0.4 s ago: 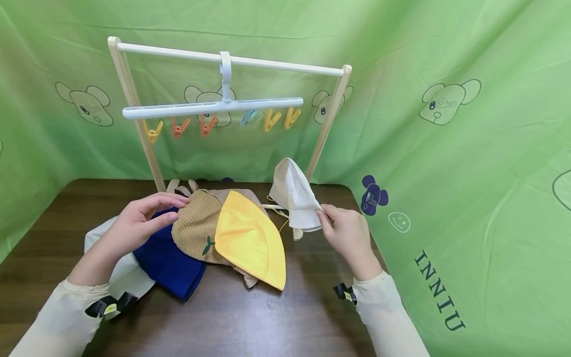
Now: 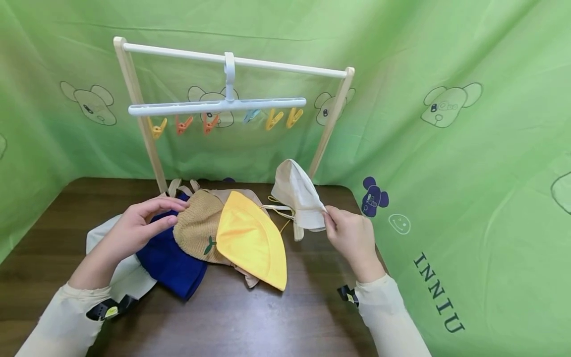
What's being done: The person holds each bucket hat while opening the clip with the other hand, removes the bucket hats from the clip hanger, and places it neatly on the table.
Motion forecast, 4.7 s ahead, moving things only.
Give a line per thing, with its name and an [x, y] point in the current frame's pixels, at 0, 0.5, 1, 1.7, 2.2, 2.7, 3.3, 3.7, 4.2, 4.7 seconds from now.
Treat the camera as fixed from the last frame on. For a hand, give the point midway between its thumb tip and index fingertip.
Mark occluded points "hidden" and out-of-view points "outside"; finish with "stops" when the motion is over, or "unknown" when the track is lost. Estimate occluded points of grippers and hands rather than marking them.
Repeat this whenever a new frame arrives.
white bucket hat: [299, 195] [295, 202] [292, 205] [285, 211] [279, 215] [276, 217] [272, 218] [271, 220] [270, 222] [270, 224]
right hand: [342, 215] [339, 221] [333, 224] [326, 228] [322, 234] [318, 239] [313, 246] [311, 248] [311, 255] [306, 262]

